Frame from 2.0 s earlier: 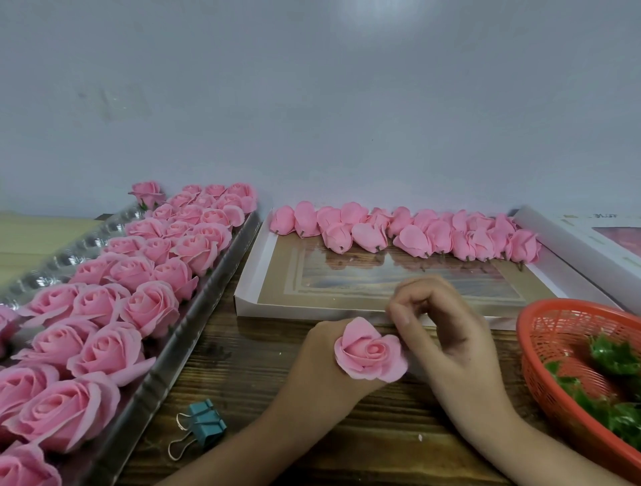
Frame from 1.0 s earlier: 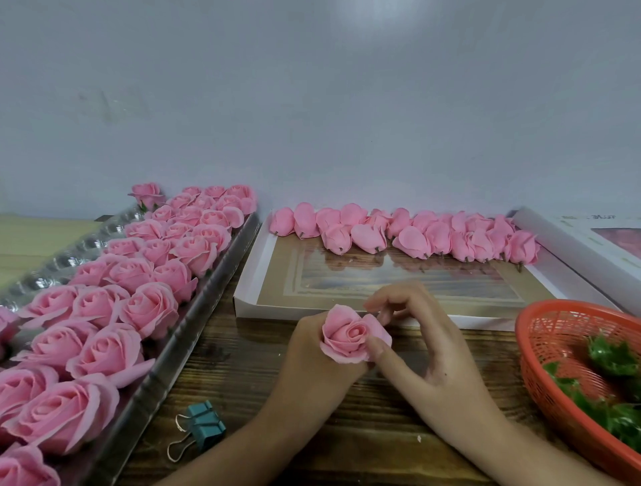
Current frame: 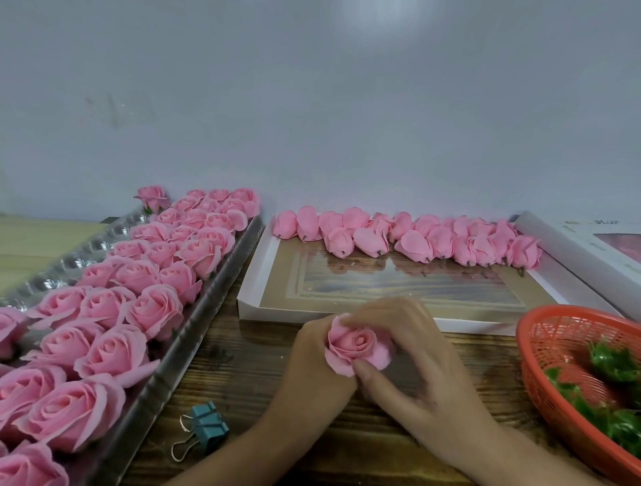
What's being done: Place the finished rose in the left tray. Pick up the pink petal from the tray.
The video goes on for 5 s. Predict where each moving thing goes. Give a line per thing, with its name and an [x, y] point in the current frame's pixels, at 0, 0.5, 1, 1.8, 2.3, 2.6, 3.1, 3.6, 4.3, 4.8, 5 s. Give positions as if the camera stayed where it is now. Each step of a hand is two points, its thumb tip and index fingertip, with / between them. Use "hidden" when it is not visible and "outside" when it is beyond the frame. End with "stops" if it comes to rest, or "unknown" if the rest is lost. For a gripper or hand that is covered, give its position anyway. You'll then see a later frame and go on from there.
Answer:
open pink rose: [357, 346] [192, 148] [158, 186] [173, 192] stops
pink rosebud: [340, 241] [340, 241] [340, 241] [340, 241] [340, 241] [340, 241] [340, 241] [342, 243] [342, 243] [373, 272] [362, 319]
left hand: [374, 350]/[378, 349] [220, 174]/[227, 173] [168, 207]/[150, 189] [162, 197]/[168, 190] [165, 198]/[171, 205] [173, 199]/[175, 200] [178, 163]/[199, 160] [328, 243]/[344, 241] [343, 255]/[345, 239] [388, 295]/[380, 247] [384, 341]/[384, 292]
right hand: [355, 346]/[343, 317] [397, 312]/[387, 283] [390, 319]/[380, 287] [381, 325]/[363, 305] [377, 326]/[360, 313] [375, 329]/[359, 319] [372, 330]/[359, 327] [373, 336]/[358, 337] [374, 337]/[358, 336] [390, 298]/[380, 282] [376, 312]/[364, 296]

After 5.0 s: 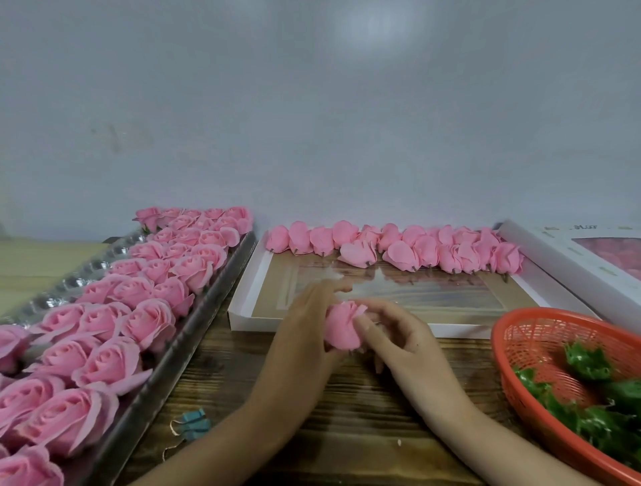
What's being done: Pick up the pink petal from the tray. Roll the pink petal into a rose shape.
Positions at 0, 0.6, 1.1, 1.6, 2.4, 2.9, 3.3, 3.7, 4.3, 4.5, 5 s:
left hand: [365, 346]/[361, 299] [344, 355]/[340, 288] [338, 323]/[352, 311] [340, 330]/[341, 305] [334, 326]/[341, 315] [331, 323]/[340, 323] [339, 328]/[345, 321] [349, 338]/[349, 326] [353, 337]/[339, 303] [359, 346]/[337, 294] [359, 338]/[349, 310]
right hand: [355, 319]/[346, 304] [345, 338]/[348, 318] [347, 331]/[357, 313] [350, 337]/[366, 317] [338, 342]/[355, 330] [342, 347]/[344, 341] [343, 339]/[348, 339] [348, 336]/[361, 314] [356, 328]/[346, 310] [356, 333]/[342, 313] [356, 332]/[346, 321]

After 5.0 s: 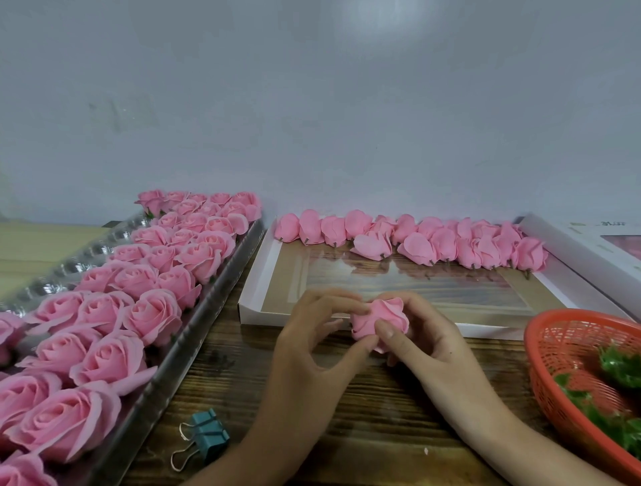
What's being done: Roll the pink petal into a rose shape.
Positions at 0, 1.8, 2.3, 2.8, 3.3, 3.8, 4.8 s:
pink rosebud: [380, 323] [352, 348] [356, 352] [361, 355] [370, 327] [371, 323] [368, 322]
right hand: [381, 331]/[368, 318] [343, 368]/[349, 322] [351, 361]/[346, 355] [343, 366]/[349, 365] [364, 335]/[375, 293] [381, 334]/[366, 299] [377, 337]/[373, 301]

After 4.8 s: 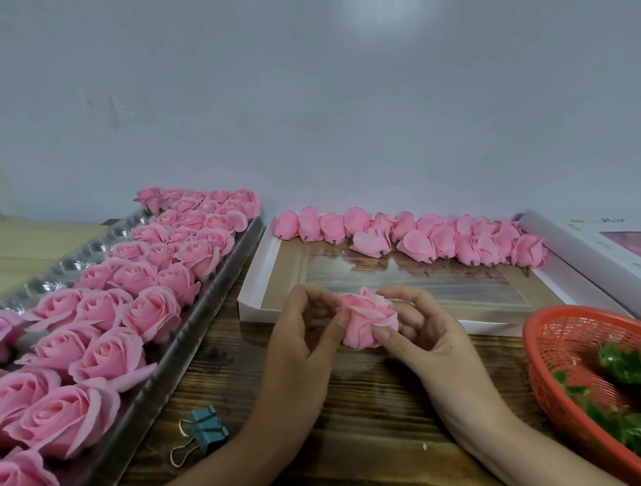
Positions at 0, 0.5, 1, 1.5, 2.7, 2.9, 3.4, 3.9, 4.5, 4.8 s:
left hand: [351, 313]/[351, 302] [353, 319]/[353, 297] [360, 316]/[363, 299] [364, 329]/[366, 313] [376, 335]/[360, 289] [377, 339]/[344, 300] [379, 345]/[354, 323] [365, 329]/[356, 311] [374, 339]/[354, 311] [377, 339]/[372, 316]
right hand: [376, 333]/[372, 298] [373, 336]/[370, 324] [379, 325]/[372, 318] [367, 340]/[370, 318] [379, 332]/[373, 314] [379, 333]/[374, 326] [373, 340]/[366, 324] [379, 333]/[374, 323] [370, 340]/[367, 321] [371, 335]/[370, 318]

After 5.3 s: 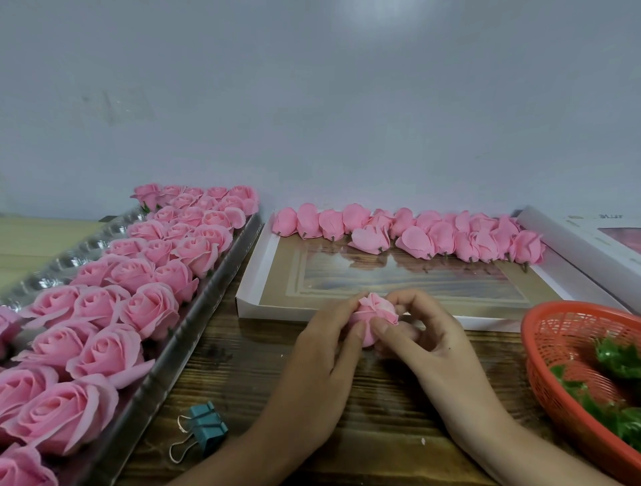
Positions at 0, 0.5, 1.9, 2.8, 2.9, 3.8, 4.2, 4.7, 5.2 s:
pink rosebud: [374, 318] [360, 334] [358, 349] [366, 356] [367, 358] [366, 363] [360, 360] [367, 363] [369, 366]
left hand: [372, 320]/[386, 298] [387, 360]/[383, 303] [394, 365]/[374, 285] [385, 356]/[358, 269] [393, 360]/[362, 271] [393, 370]/[363, 266] [394, 358]/[360, 263] [403, 373]/[376, 274] [406, 374]/[381, 271]
right hand: [375, 327]/[375, 315] [355, 345]/[365, 332] [340, 367]/[348, 337] [348, 354]/[353, 347] [354, 346]/[356, 347] [353, 344]/[355, 355] [352, 347]/[351, 349] [349, 349]/[353, 353] [346, 354]/[345, 357]

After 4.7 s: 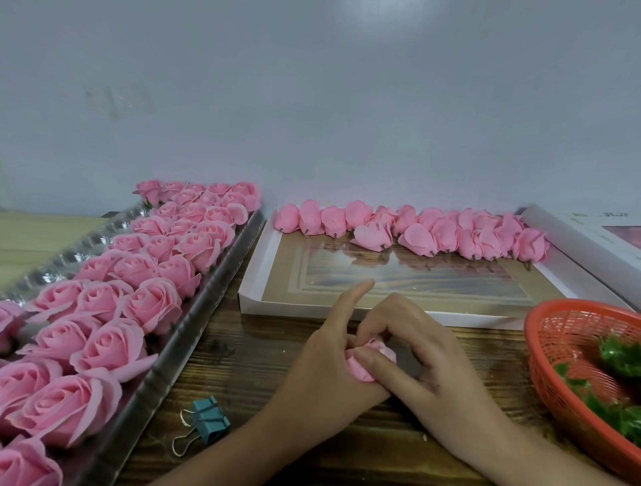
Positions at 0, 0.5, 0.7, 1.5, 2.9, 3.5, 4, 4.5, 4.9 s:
pink rosebud: [370, 360] [371, 362] [368, 356] [370, 357] [366, 353] [361, 350] [359, 333] [375, 334] [381, 332]
left hand: [405, 369]/[380, 271] [409, 371]/[384, 268] [403, 364]/[377, 267] [396, 362]/[377, 266] [393, 363]/[375, 273] [388, 362]/[379, 288] [385, 353]/[375, 312] [401, 351]/[393, 314] [406, 338]/[391, 290]
right hand: [352, 346]/[356, 349] [348, 350]/[348, 354] [347, 352]/[352, 346] [347, 352]/[348, 350] [351, 349]/[348, 345] [349, 351]/[348, 343] [359, 331]/[361, 325] [362, 333]/[365, 332] [363, 332]/[363, 323]

